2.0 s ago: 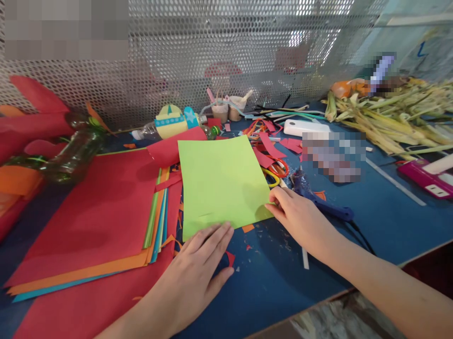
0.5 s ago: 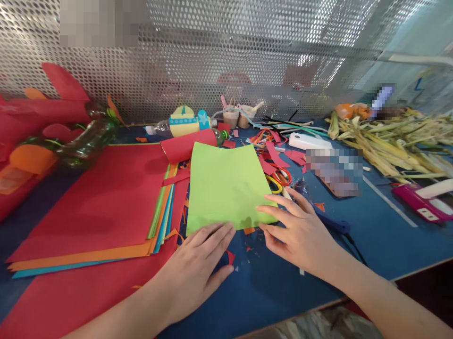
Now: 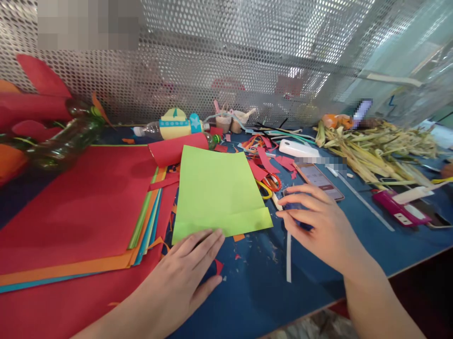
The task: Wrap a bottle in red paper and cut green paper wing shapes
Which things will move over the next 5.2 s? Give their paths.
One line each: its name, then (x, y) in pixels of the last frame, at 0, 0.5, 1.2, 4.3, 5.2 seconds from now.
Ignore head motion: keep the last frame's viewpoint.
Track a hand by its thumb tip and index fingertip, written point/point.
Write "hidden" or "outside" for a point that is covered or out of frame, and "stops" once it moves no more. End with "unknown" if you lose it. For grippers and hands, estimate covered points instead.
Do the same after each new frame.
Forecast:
light green paper sheet: (217, 191) (220, 191) (218, 192) (175, 193) (179, 169)
left hand: (218, 275)/(227, 239) (212, 273)/(218, 244) (181, 237)/(175, 232) (184, 226)/(183, 229) (208, 199)/(203, 183)
right hand: (280, 217)/(275, 225) (247, 245)/(236, 242) (250, 245)/(237, 242) (249, 218)/(245, 198) (253, 183)/(255, 175)

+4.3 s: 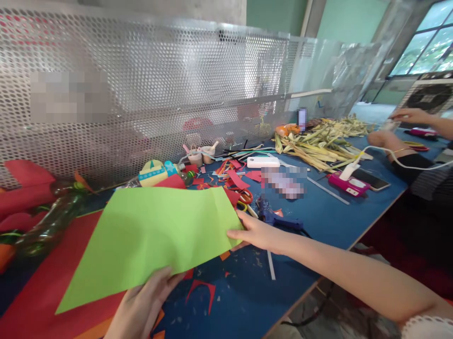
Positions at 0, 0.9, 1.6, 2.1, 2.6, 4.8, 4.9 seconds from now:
light green paper sheet: (159, 235) (160, 215) (154, 219) (154, 205) (151, 199) (176, 211) (175, 210)
scissors with yellow and red handles: (243, 200) (243, 200) (233, 167) (230, 184) (236, 198) (214, 229) (210, 233)
left hand: (173, 263)/(173, 265) (190, 232)/(184, 219) (178, 233)/(176, 223) (175, 218)/(171, 205) (182, 211)/(177, 194) (205, 232)/(207, 239) (204, 232)/(210, 242)
right hand: (224, 236)/(222, 220) (231, 204)/(232, 197) (240, 174)/(235, 173) (211, 192)/(222, 200) (216, 196)/(213, 204) (224, 222)/(213, 222) (225, 222)/(216, 224)

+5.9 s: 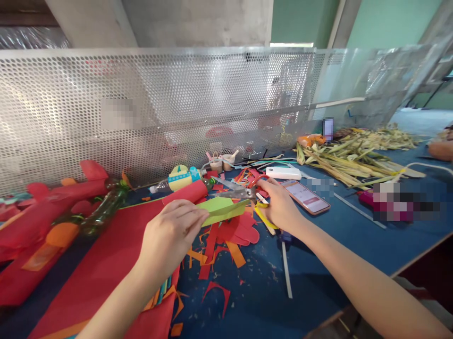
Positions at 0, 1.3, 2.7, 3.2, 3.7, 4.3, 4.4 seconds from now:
light green paper sheet: (218, 210) (211, 220) (230, 213) (206, 223) (203, 223) (213, 213) (215, 207)
scissors with yellow and red handles: (251, 195) (242, 203) (229, 224) (242, 199) (266, 190) (267, 190) (269, 187)
left hand: (206, 216)/(206, 217) (190, 219)/(191, 219) unknown
right hand: (257, 203)/(251, 194) (240, 214)/(244, 208) (238, 237)/(240, 226) (249, 212)/(249, 205) (247, 199)/(254, 190) (246, 205)/(259, 198) (247, 201)/(259, 195)

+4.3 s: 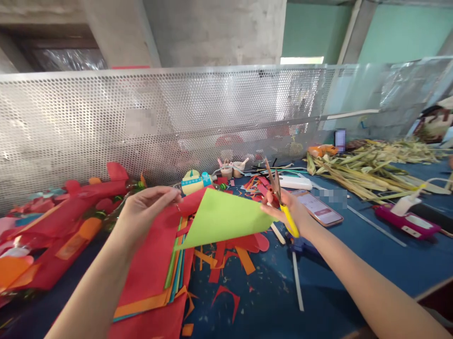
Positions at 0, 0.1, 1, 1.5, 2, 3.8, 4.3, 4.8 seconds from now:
light green paper sheet: (226, 217) (228, 210) (238, 215) (244, 239) (238, 227) (231, 211) (239, 207) (245, 211)
scissors with yellow and red handles: (279, 197) (281, 195) (295, 188) (287, 195) (281, 193) (292, 189) (298, 187) (298, 187)
left hand: (182, 194)/(187, 194) (192, 201)/(198, 187) (228, 265)/(248, 256) (247, 205)/(238, 178) (242, 179)/(242, 178) (240, 240)/(236, 223) stops
right hand: (259, 210)/(271, 205) (260, 207)/(271, 202) (274, 187)/(273, 191) (264, 204)/(269, 200) (262, 210)/(269, 206) (273, 187)/(281, 191) (280, 181)/(285, 188) (280, 180)/(279, 184)

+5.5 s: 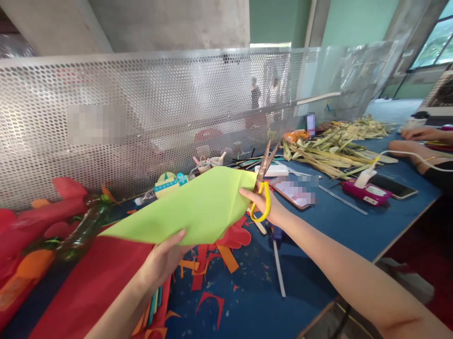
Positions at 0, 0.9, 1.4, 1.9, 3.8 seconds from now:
light green paper sheet: (195, 207) (178, 206) (181, 194) hidden (142, 206)
scissors with yellow and red handles: (260, 183) (256, 188) (254, 192) (228, 237) (229, 237)
left hand: (186, 225)/(191, 208) (204, 228)/(197, 208) (182, 219)/(174, 201) unknown
right hand: (240, 190)/(239, 185) (234, 197)/(242, 195) (238, 188)/(240, 203) (228, 225)/(223, 262) (222, 237)/(231, 258)

